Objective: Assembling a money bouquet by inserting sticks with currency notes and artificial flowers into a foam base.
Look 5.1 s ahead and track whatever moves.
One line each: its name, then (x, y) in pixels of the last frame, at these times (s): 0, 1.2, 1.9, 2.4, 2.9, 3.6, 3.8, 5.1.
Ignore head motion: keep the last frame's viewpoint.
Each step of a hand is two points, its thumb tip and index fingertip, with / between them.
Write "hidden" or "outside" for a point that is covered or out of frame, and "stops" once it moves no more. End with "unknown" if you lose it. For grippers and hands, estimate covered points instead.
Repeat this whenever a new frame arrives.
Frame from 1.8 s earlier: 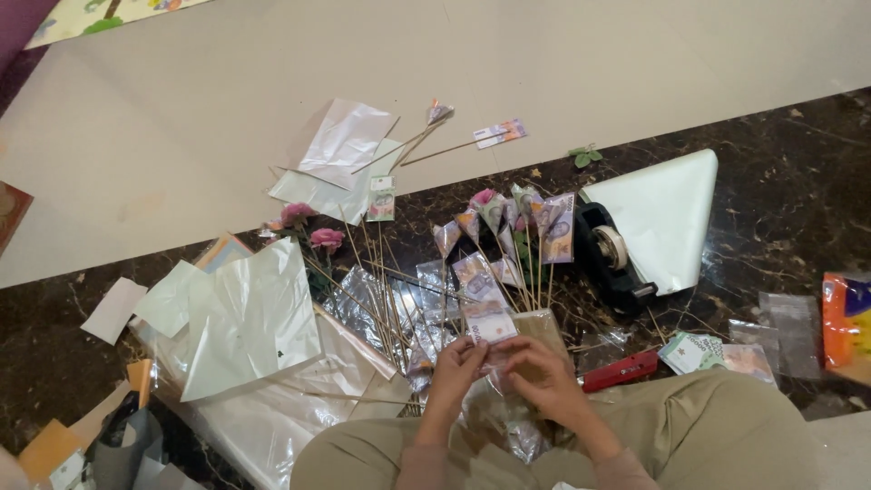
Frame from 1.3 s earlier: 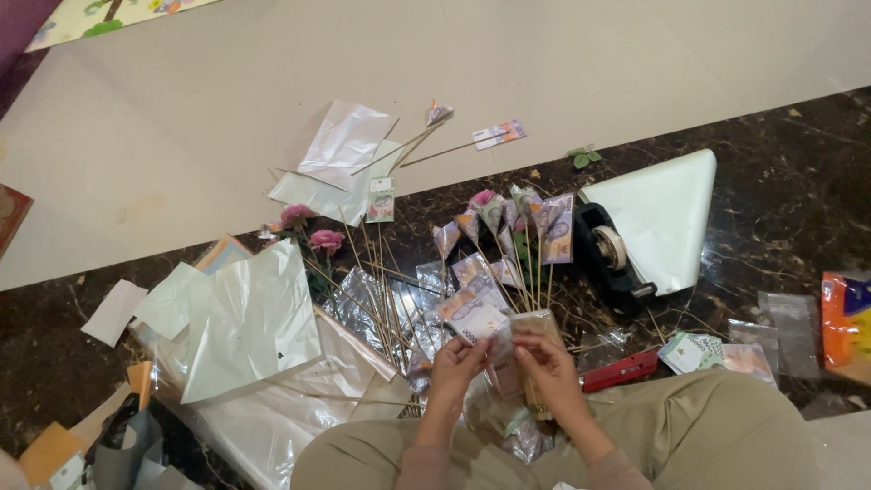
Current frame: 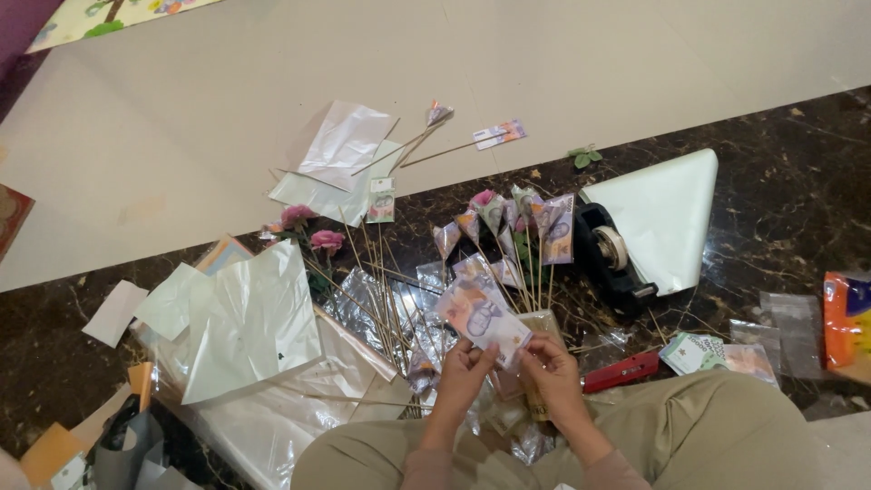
purple 10000 banknote: (483, 320) (516, 331) (494, 337) (498, 353) (485, 372) (518, 340) (517, 339) (511, 347)
left hand: (493, 349)/(491, 341) (451, 332)/(446, 315) (459, 345)/(451, 324) (470, 345)/(463, 323) (487, 346)/(480, 329) (452, 330)/(444, 318) (451, 330)/(445, 318) (457, 333)/(452, 323)
right hand: (520, 357)/(518, 352) (548, 340)/(548, 329) (539, 352)/(533, 342) (529, 357)/(529, 343) (513, 368)/(510, 353) (542, 347)/(541, 334) (541, 348)/(542, 332) (537, 349)/(533, 338)

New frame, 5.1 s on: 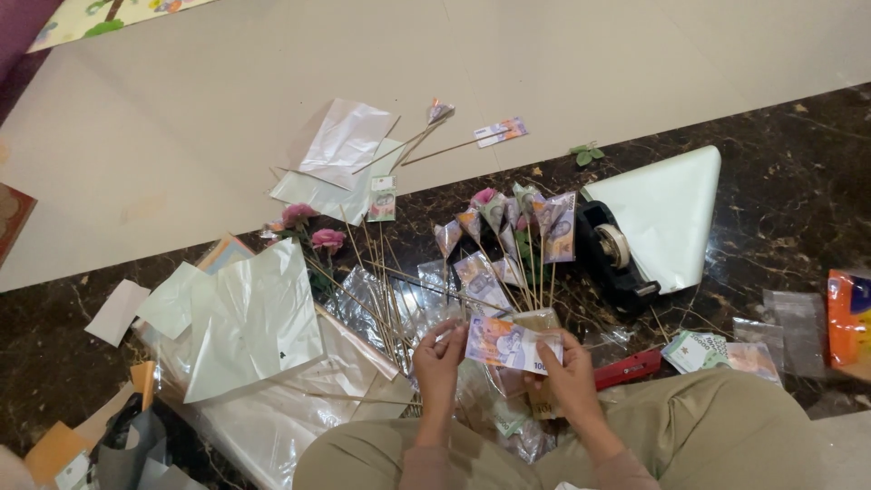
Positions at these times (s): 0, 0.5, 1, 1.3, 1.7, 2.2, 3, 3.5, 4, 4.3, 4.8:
purple 10000 banknote: (513, 346) (515, 350) (499, 349) (500, 347) (497, 342) (496, 348) (534, 388) (531, 392) (535, 395) stops
clear plastic sleeve: (452, 335) (455, 334) (465, 338) (468, 338) (455, 334) (455, 334) (475, 336) (489, 328) (497, 332) stops
left hand: (458, 331)/(454, 322) (456, 332)/(452, 321) (473, 335)/(468, 322) (479, 340)/(474, 323) (467, 333)/(460, 322) (462, 332)/(457, 321) (491, 341)/(486, 328) (507, 355)/(504, 335) stops
right hand: (539, 347)/(536, 336) (545, 348)/(543, 334) (512, 365)/(514, 337) (517, 365)/(515, 348) (519, 378)/(512, 372) (522, 381)/(512, 374) (532, 357)/(532, 343) (523, 362)/(528, 339) (525, 364)/(534, 332) stops

